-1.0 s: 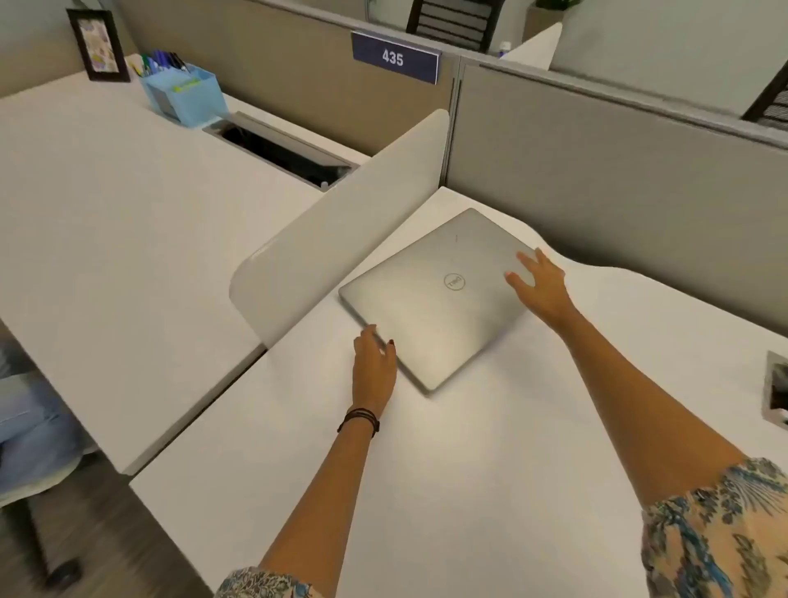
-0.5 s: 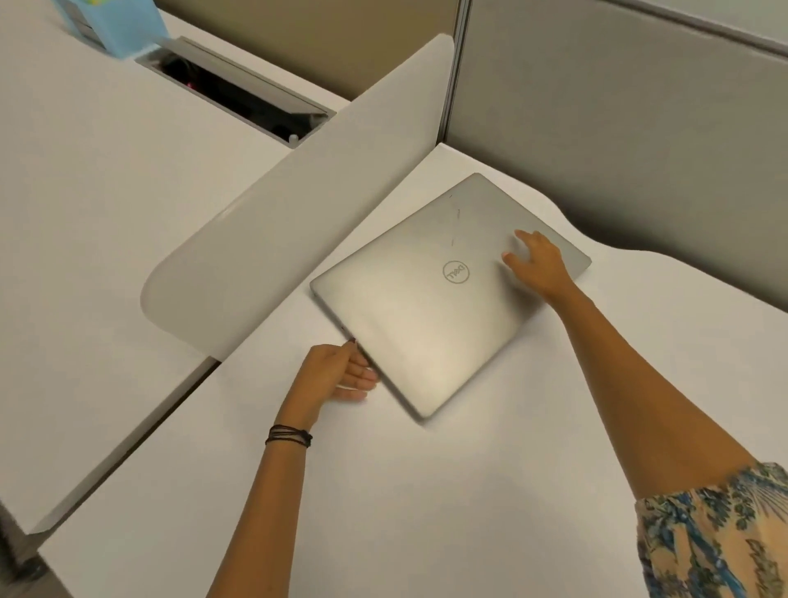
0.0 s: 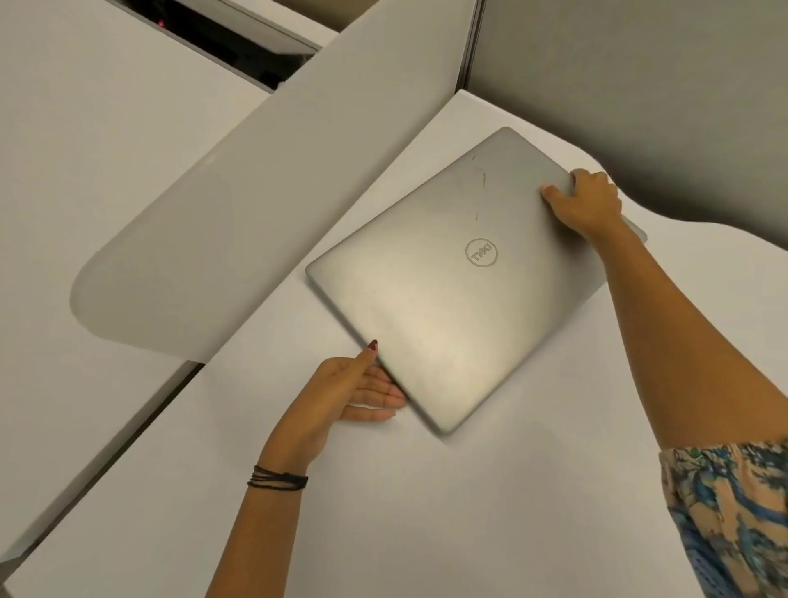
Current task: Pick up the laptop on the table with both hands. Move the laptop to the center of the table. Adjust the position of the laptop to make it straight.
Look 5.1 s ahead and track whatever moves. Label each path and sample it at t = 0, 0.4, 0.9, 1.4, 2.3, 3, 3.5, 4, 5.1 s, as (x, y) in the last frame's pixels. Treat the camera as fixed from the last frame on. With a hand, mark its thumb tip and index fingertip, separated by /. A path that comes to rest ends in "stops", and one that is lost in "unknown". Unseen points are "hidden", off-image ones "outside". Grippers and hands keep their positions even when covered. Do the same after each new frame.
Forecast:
silver Dell laptop: (475, 264) (481, 282) (522, 314) (622, 458) outside outside outside outside outside
left hand: (380, 341)/(398, 381) (396, 369)/(397, 378) (396, 388)/(386, 392) (433, 438)/(411, 465) outside outside outside outside outside
right hand: (542, 185)/(571, 179) (580, 195)/(585, 231) (714, 222)/(712, 281) outside outside outside outside outside outside

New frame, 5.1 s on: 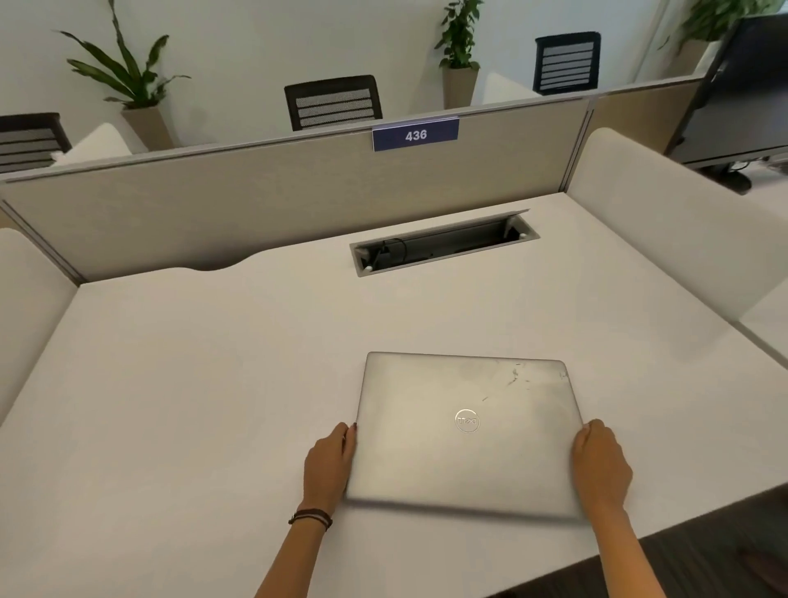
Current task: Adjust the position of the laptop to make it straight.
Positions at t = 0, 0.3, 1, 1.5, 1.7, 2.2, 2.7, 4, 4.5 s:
silver Dell laptop: (467, 428) (467, 428) (470, 429) (463, 430) (448, 431) (428, 423) (406, 399) (405, 396) (411, 394)
left hand: (351, 429)/(346, 454) (346, 429)/(348, 449) (366, 398)/(357, 420) (372, 403)/(348, 424) (355, 411)/(332, 435) (331, 415)/(313, 441) (314, 398)/(297, 423) (312, 395)/(294, 419) (323, 392)/(297, 415)
right hand: (591, 434)/(585, 448) (594, 443)/(592, 419) (578, 402)/(584, 421) (560, 387)/(572, 414) (540, 382)/(552, 405) (510, 366)/(523, 384) (481, 344)/(494, 358) (481, 341)/(495, 362) (489, 337)/(501, 357)

